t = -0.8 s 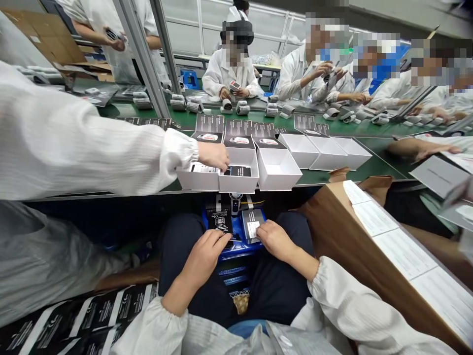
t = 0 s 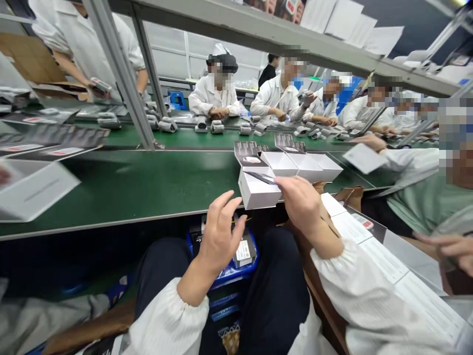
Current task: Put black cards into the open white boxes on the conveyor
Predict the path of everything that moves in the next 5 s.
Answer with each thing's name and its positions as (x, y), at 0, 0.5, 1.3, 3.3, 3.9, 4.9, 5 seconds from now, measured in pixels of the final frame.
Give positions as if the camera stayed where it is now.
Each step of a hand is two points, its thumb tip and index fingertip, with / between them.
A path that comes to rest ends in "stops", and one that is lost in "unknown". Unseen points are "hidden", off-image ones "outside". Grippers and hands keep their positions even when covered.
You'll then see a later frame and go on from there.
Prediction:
open white box: (258, 185) (256, 175) (181, 187) stops
open white box: (279, 164) (278, 164) (223, 185) (223, 185) (219, 179) (119, 194) (119, 194)
open white box: (303, 166) (303, 160) (255, 180) stops
open white box: (324, 166) (324, 166) (324, 166) (324, 166) (274, 165) (245, 186) (245, 186)
open white box: hidden hidden hidden (312, 166) (303, 164) (278, 183) (278, 183)
black cards with white label: (260, 178) (190, 188) (190, 188) (190, 188) (190, 188) hidden hidden
black cards with white label: hidden hidden (241, 248) (223, 184) (223, 184) hidden hidden
black cards with white label: hidden hidden hidden (245, 234) (254, 177) stops
left hand: (243, 218)/(244, 200) (253, 191)/(261, 183) (187, 243)/(198, 228) (219, 262)/(233, 250) (240, 205)/(248, 190) (192, 272)/(207, 254) (192, 273)/(208, 256)
right hand: (275, 193)/(264, 189) (292, 171)/(289, 166) (242, 236)/(239, 231) (237, 254)/(233, 250) (282, 168)/(282, 169) (245, 252)/(242, 249) (246, 252)/(245, 253)

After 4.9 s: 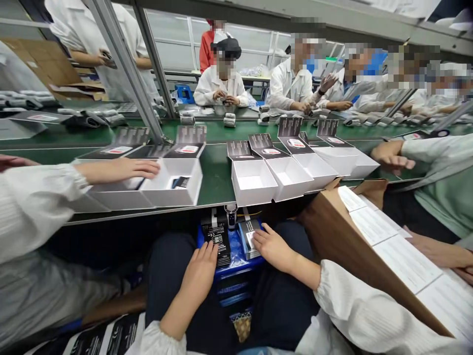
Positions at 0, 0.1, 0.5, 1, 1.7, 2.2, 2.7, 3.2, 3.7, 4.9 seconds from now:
open white box: (253, 179) (253, 179) (253, 179) (253, 179) (253, 179) (253, 179) (253, 179) (249, 174) (217, 177) (117, 191)
open white box: (288, 176) (288, 176) (288, 176) (288, 176) (288, 176) (288, 176) (288, 176) (288, 176) (257, 175) (170, 187)
open white box: (315, 169) (315, 169) (315, 169) (315, 169) (315, 169) (315, 169) (315, 169) (315, 169) (289, 173) (210, 185)
open white box: (338, 161) (338, 161) (338, 161) (338, 161) (338, 161) (338, 161) (338, 161) (333, 152) (315, 167) (249, 179)
open white box: (359, 164) (359, 164) (359, 164) (359, 164) (359, 164) (359, 164) (359, 164) (354, 162) (349, 160) (276, 175)
black cards with white label: (250, 238) (250, 239) (251, 238) (249, 220) (250, 182) stops
black cards with white label: hidden hidden hidden hidden (252, 237) (252, 237) (264, 231) (283, 173) stops
black cards with white label: hidden hidden hidden hidden hidden hidden hidden hidden (260, 228) (251, 239)
left hand: (203, 263)/(217, 247) (204, 264)/(218, 248) (218, 263)/(229, 257) (242, 234)/(241, 219) (203, 266)/(221, 251) (209, 269)/(226, 258) (257, 242)/(266, 228) (276, 192)/(281, 180) (248, 188)/(244, 186) (208, 268)/(223, 256)
right hand: (254, 246)/(252, 242) (255, 245)/(254, 246) (252, 243)/(254, 244) (265, 221)/(249, 215) (257, 247)/(254, 249) (257, 247)/(256, 252) (284, 232)/(269, 226) (329, 153)/(326, 147) (320, 173)/(320, 181) (256, 247)/(259, 253)

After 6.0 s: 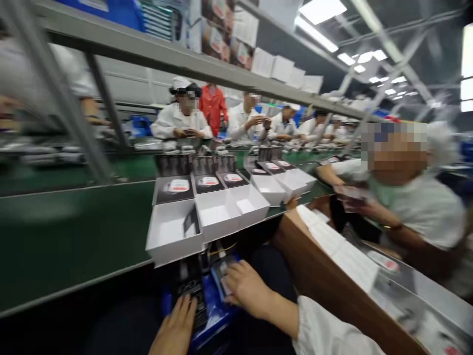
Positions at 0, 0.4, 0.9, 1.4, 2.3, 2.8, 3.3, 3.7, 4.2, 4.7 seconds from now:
open white box: (175, 229) (175, 229) (175, 229) (175, 229) (166, 246) (163, 248) (159, 241) (159, 241) (156, 233) (164, 229)
open white box: (219, 213) (219, 213) (219, 213) (219, 213) (211, 226) (208, 225) (208, 225) (208, 225) (208, 225) (209, 218)
black cards with white label: (191, 220) (191, 220) (191, 220) (191, 220) (178, 237) (172, 244) (164, 234) stops
black cards with white label: (224, 274) (225, 286) (227, 287) (225, 284) (208, 226) stops
black cards with white label: hidden hidden hidden hidden hidden hidden (226, 284) (224, 285) (236, 206) (155, 236)
left hand: (175, 336)/(196, 304) (169, 342)/(193, 314) (190, 325)/(199, 313) (195, 331)/(209, 314) (178, 230)/(183, 231) (165, 227)/(172, 225) (190, 353)/(196, 320) (182, 337)/(200, 313) (194, 243)/(197, 222) (202, 235)/(192, 241)
right hand: (220, 299)/(220, 285) (229, 301)/(227, 303) (233, 283)/(235, 286) (234, 285)/(232, 290) (217, 247)/(213, 237) unknown

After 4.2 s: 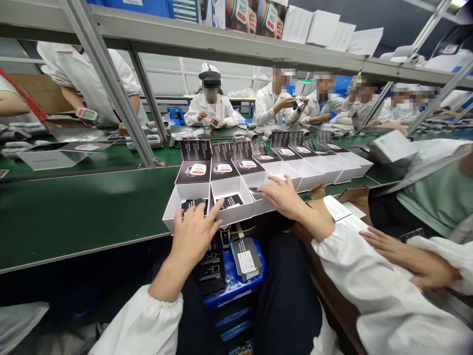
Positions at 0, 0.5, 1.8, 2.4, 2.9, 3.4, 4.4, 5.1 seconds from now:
open white box: (186, 206) (192, 204) (79, 236) (79, 236) (79, 236) (79, 236) hidden hidden
open white box: (231, 200) (232, 198) (128, 216) stops
open white box: (262, 191) (264, 191) (174, 214) stops
open white box: (285, 177) (288, 182) (214, 206) stops
open white box: (307, 173) (312, 175) (253, 201) (253, 201) (253, 201) (253, 201) (253, 201) hidden
black cards with white label: (258, 190) (187, 209) (187, 209) (187, 209) (187, 209) (187, 209) (187, 209) hidden
black cards with white label: (245, 257) (245, 257) (247, 259) (219, 208) (219, 208) (219, 208) (219, 208) hidden
black cards with white label: hidden hidden hidden (246, 263) (247, 258) (246, 237) (252, 199) (252, 199)
black cards with white label: hidden hidden hidden hidden hidden hidden (246, 255) (267, 177)
left hand: (217, 219)/(220, 201) (225, 213)/(216, 218) (205, 291)/(222, 276) (207, 279)/(217, 257) (202, 286)/(221, 270) (235, 253)/(238, 240) (216, 284)/(231, 274) (250, 250)/(259, 238)
right hand: (268, 196)/(258, 191) (299, 187)/(302, 192) (249, 269)/(254, 275) (244, 211)/(239, 207) (250, 271)/(251, 273) (261, 235)/(248, 231) (247, 269)/(251, 272) (277, 182)/(270, 175)

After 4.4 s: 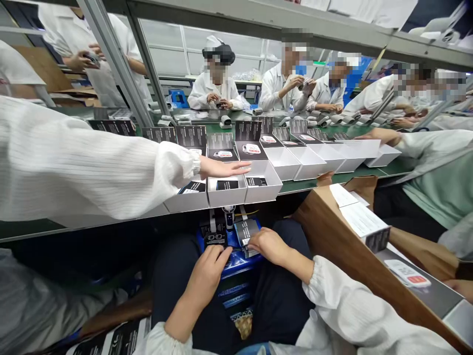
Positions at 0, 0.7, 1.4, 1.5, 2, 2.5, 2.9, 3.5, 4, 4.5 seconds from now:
open white box: (283, 162) (277, 158) (271, 148) (258, 156) (140, 196) (132, 201) (129, 204) stops
open white box: (308, 162) (308, 162) (290, 158) (279, 164) (193, 188) (185, 192) (178, 196) stops
open white box: (330, 157) (330, 157) (312, 151) (304, 157) (232, 180) (228, 188) (220, 190) stops
open white box: hidden (350, 149) (332, 154) (323, 159) (264, 180) (262, 182) (257, 186) stops
open white box: hidden (375, 147) (352, 147) (346, 150) (296, 170) (295, 180) (284, 182) stops
black cards with white label: (247, 235) (279, 155) (142, 201) stops
black cards with white label: hidden hidden hidden hidden (248, 239) (248, 239) (248, 239) (243, 236) (176, 198) (176, 198)
black cards with white label: hidden hidden hidden hidden hidden hidden hidden hidden (240, 249) (248, 239)
left hand: (220, 257)/(234, 249) (253, 227)/(263, 217) (273, 174)/(274, 167) (260, 181)/(258, 176) (185, 209)/(180, 196) (185, 207)/(176, 200) (206, 262)/(218, 245) (218, 265)/(229, 255) (205, 258)/(216, 240) (214, 268)/(226, 257)
right hand: (248, 246)/(252, 250) (281, 167)/(275, 159) (341, 155)/(337, 149) (333, 160)/(328, 153) (270, 195)/(271, 183) (245, 201)/(247, 192) (255, 247)/(250, 242) (247, 253)/(241, 253) (215, 220)/(211, 217) (253, 248)/(257, 253)

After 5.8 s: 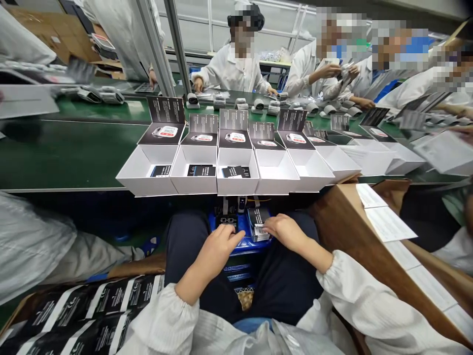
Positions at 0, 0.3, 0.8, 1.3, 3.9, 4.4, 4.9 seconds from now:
open white box: (310, 170) (310, 170) (310, 170) (310, 170) (313, 156) (278, 162) (278, 162)
open white box: (340, 162) (340, 162) (340, 162) (340, 162) (340, 162) (357, 154) (336, 155)
black cards with white label: (259, 222) (264, 199) (267, 173) stops
left hand: (232, 238)/(245, 233) (255, 222)/(264, 207) (216, 241)/(228, 230) (240, 237)/(251, 234) unknown
right hand: (263, 230)/(265, 233) (282, 200)/(273, 198) (263, 234)/(260, 229) (265, 228)/(266, 232) (293, 177)/(297, 170) (371, 129)/(373, 117) (348, 159)/(356, 158)

